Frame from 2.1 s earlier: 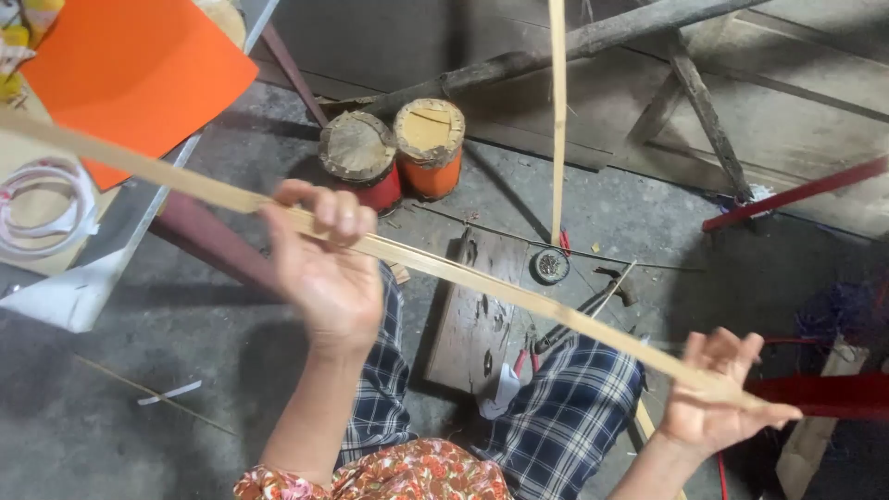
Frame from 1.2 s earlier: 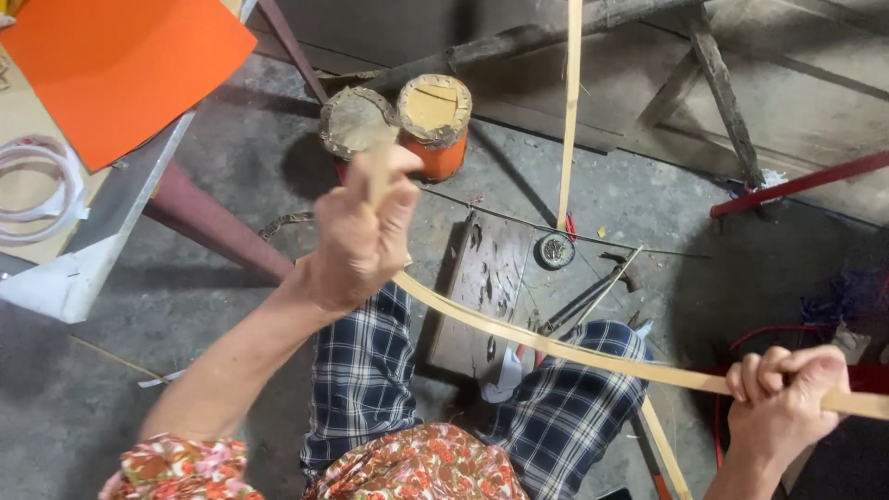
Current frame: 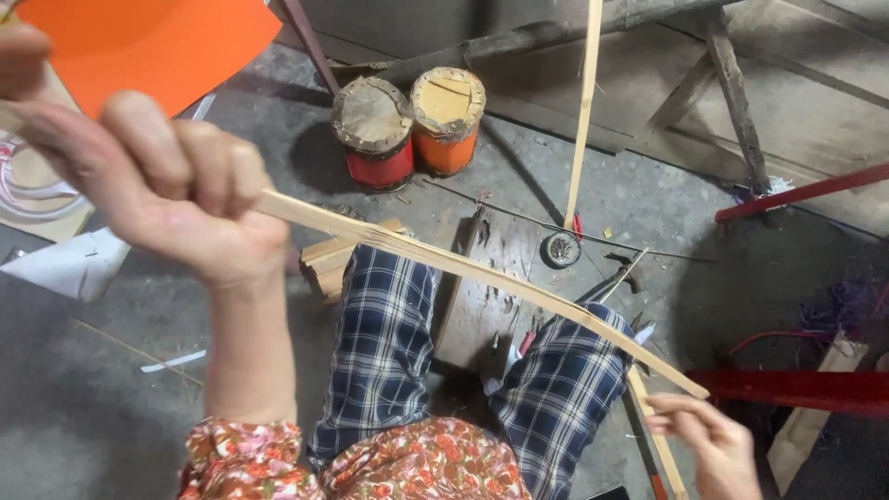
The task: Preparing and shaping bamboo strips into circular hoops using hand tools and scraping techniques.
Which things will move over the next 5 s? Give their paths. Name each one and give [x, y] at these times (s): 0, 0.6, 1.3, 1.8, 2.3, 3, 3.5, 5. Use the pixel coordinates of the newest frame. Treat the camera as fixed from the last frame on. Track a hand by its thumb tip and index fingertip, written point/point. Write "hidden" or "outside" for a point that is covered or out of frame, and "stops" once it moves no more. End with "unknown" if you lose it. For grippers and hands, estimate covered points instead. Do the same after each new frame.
long flat bamboo strip: [396, 243] [441, 236] [480, 273] [386, 291] [363, 221] [446, 195] [506, 281] [597, 261]
thin bamboo sliver: hidden hidden [497, 203] [744, 383] [766, 372] [612, 263] stops
left hand: [53, 135]/[31, 74] [326, 190]/[257, 59] [485, 274]/[485, 274] [316, 261]/[312, 254] [158, 198]/[140, 186] [186, 164]/[219, 77] [254, 49]/[272, 42] [562, 327]/[578, 312]
right hand: [679, 411]/[661, 404] [525, 307]/[527, 308] [569, 259]/[564, 272] outside [785, 380]/[820, 380] [755, 376]/[743, 389] [829, 401]/[795, 401] [587, 276]/[601, 282]

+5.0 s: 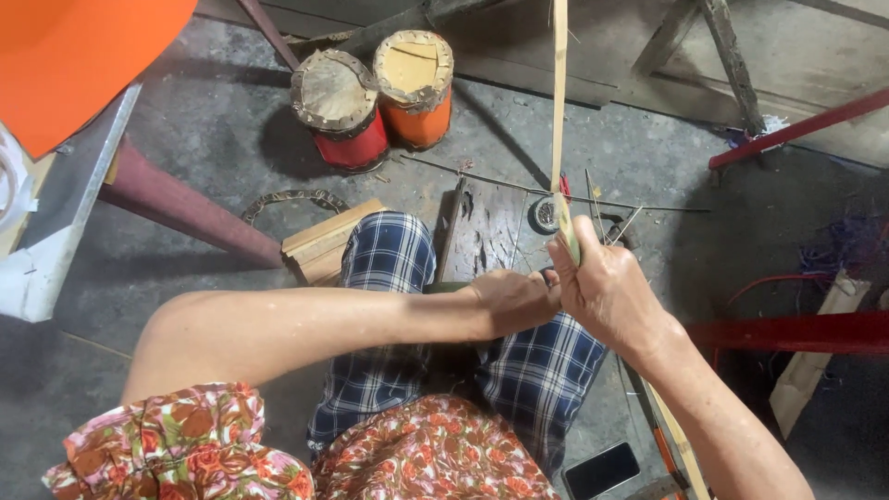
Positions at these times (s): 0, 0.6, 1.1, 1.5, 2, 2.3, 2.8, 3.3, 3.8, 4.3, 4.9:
long flat bamboo strip: [563, 222] [531, 179] [513, 218] [501, 222] [443, 201] [450, 197] [441, 204] [435, 184] [426, 176] [429, 174] [437, 170]
left hand: [537, 292]/[552, 275] [554, 366]/[549, 381] [535, 467]/[516, 456] [508, 333]/[493, 346] [524, 346]/[508, 354] [543, 352]/[526, 355] [517, 272]/[512, 301] [487, 222]/[495, 252] [473, 199]/[484, 224] [475, 194]/[491, 217] [470, 188]/[484, 212]
right hand: [545, 241]/[561, 246] [722, 150]/[718, 169] [796, 124]/[751, 110] [655, 204]/[640, 198] [581, 237]/[553, 246] [585, 198]/[567, 217] [498, 223]/[504, 230] [488, 239]/[492, 223] [463, 219]/[469, 199] [459, 199]/[465, 185] [473, 185]/[477, 177]

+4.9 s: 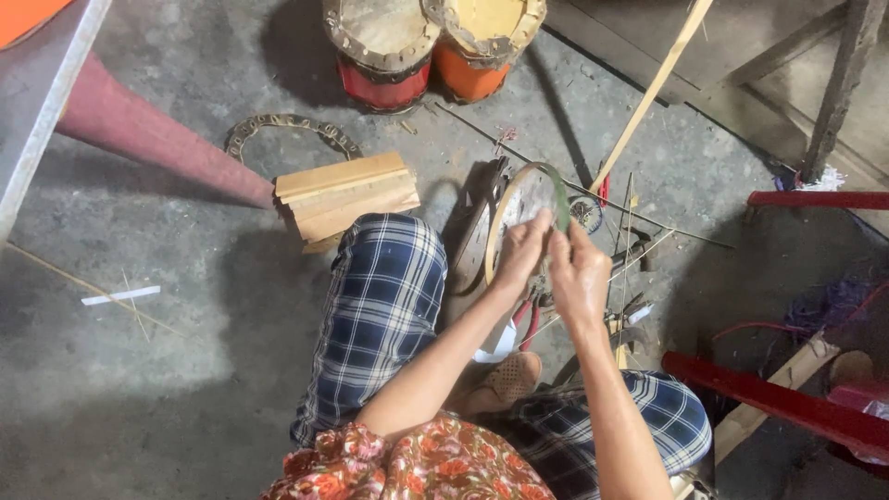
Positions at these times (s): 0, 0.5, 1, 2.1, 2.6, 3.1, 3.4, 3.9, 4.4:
long flat bamboo strip: [511, 185] [514, 178] [521, 176] [519, 166] [516, 172] [497, 174] [504, 179] [507, 196] [508, 213]
left hand: [539, 210]/[544, 241] [541, 185]/[550, 212] [549, 183]/[559, 212] [535, 173]/[549, 198] [569, 193]/[565, 215] [550, 190]/[542, 214] [554, 190]/[549, 217] [589, 197]/[579, 212] [520, 165]/[519, 164]
right hand: [562, 234]/[564, 217] [543, 234]/[554, 209] [537, 236]/[554, 207] [543, 238]/[558, 207] [541, 238]/[572, 210] [527, 239]/[527, 242] [531, 240]/[520, 265] [578, 227]/[559, 264] [637, 277]/[620, 322]

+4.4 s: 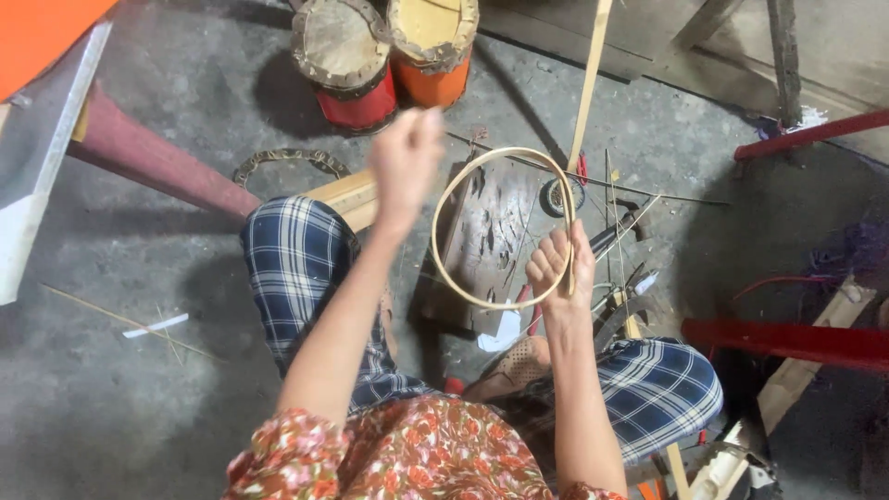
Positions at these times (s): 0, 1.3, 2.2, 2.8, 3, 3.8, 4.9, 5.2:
long flat bamboo strip: [456, 181] [436, 215] [526, 148] [462, 120] [621, 144] [305, 110] [416, 72] [423, 91]
small low wooden stool: [482, 243] [482, 243] [482, 243] [482, 243] [482, 243] [488, 255] [470, 244] [482, 263]
left hand: [443, 125]/[446, 128] [504, 249]/[521, 268] [357, 294]/[350, 290] [603, 257]/[594, 199] [648, 318]/[655, 282] [346, 85]/[397, 151] [444, 90]/[469, 130] [457, 95]/[479, 134]
right hand: [580, 216]/[572, 258] [513, 278]/[487, 310] [711, 223]/[727, 232] [773, 326]/[756, 331] [853, 429]/[823, 441] [508, 244]/[522, 256] [462, 260]/[483, 248] [553, 288]/[564, 284]

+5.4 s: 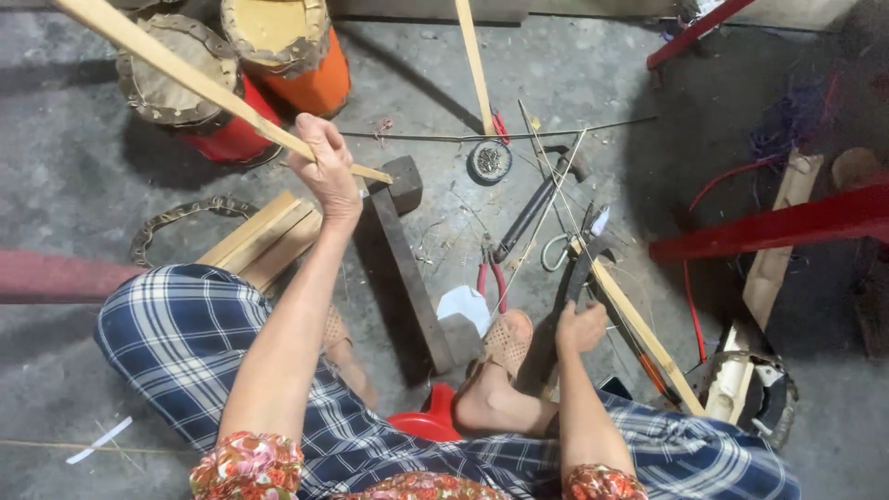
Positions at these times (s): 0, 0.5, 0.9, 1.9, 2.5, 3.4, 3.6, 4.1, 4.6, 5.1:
long flat bamboo strip: [250, 115] [239, 98] [241, 94] [297, 79] [266, 128] [260, 147] [261, 150] [245, 139] [253, 149] [258, 157]
dark hooked machete: [575, 281] [585, 299] [516, 250] [409, 192] [405, 202] [429, 195] [405, 187] [409, 210] [429, 200] [430, 198]
left hand: [298, 114]/[341, 144] [277, 94]/[293, 107] [268, 113]/[312, 120] [314, 118]/[353, 151] [310, 151]/[347, 166] [304, 163]/[345, 174] [316, 166]/[355, 175] [284, 167]/[332, 174] [302, 173]/[344, 182] [311, 180]/[351, 187]
right hand: [569, 300]/[588, 301] [570, 334]/[583, 334] [527, 290]/[522, 296] [446, 257]/[443, 235] [446, 273]/[443, 262] [455, 278]/[455, 256] [451, 283]/[450, 261] [441, 281]/[443, 251] [458, 280]/[460, 253] [458, 279]/[460, 257]

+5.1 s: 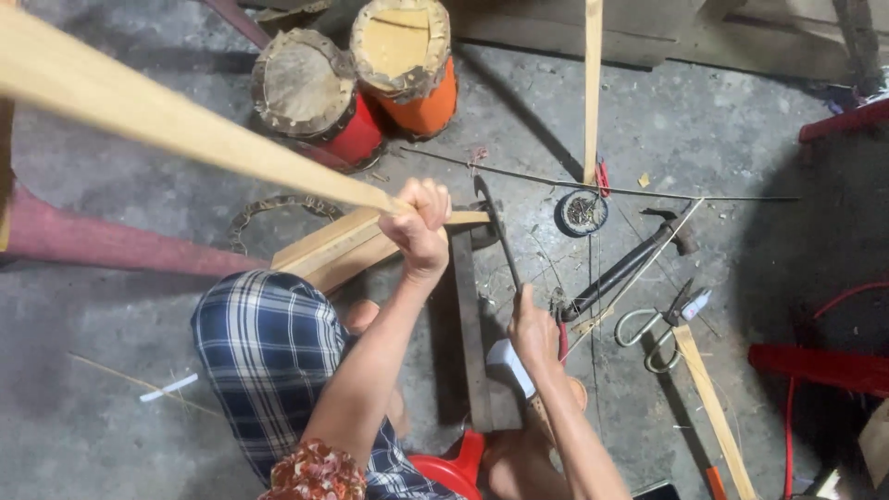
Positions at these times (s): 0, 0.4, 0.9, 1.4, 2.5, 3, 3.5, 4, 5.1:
long flat bamboo strip: [340, 187] [331, 188] [363, 169] [363, 158] [411, 130] [219, 115] [195, 187] [194, 202] [133, 93]
small low wooden stool: [472, 317] [472, 317] [472, 317] [472, 317] [433, 318] [411, 315] [411, 315] [411, 315] [426, 314]
dark hooked machete: [501, 239] [500, 234] [485, 224] [493, 215] [452, 264] [520, 252] [608, 296] [570, 342] [570, 342]
left hand: [388, 219]/[424, 222] [375, 216]/[416, 219] [411, 212]/[438, 218] [409, 201]/[437, 218] [411, 166]/[420, 204] [244, 139]/[283, 167] [76, 131]/[168, 154] [75, 126]/[164, 145] [155, 125]/[227, 145]
right hand: [514, 312]/[520, 289] [519, 300]/[525, 282] [506, 288]/[510, 287] [516, 284]/[517, 279] [481, 294]/[486, 275] [535, 287]/[541, 276] [612, 346]/[631, 345] [500, 294]/[526, 273] [414, 316]/[431, 262]

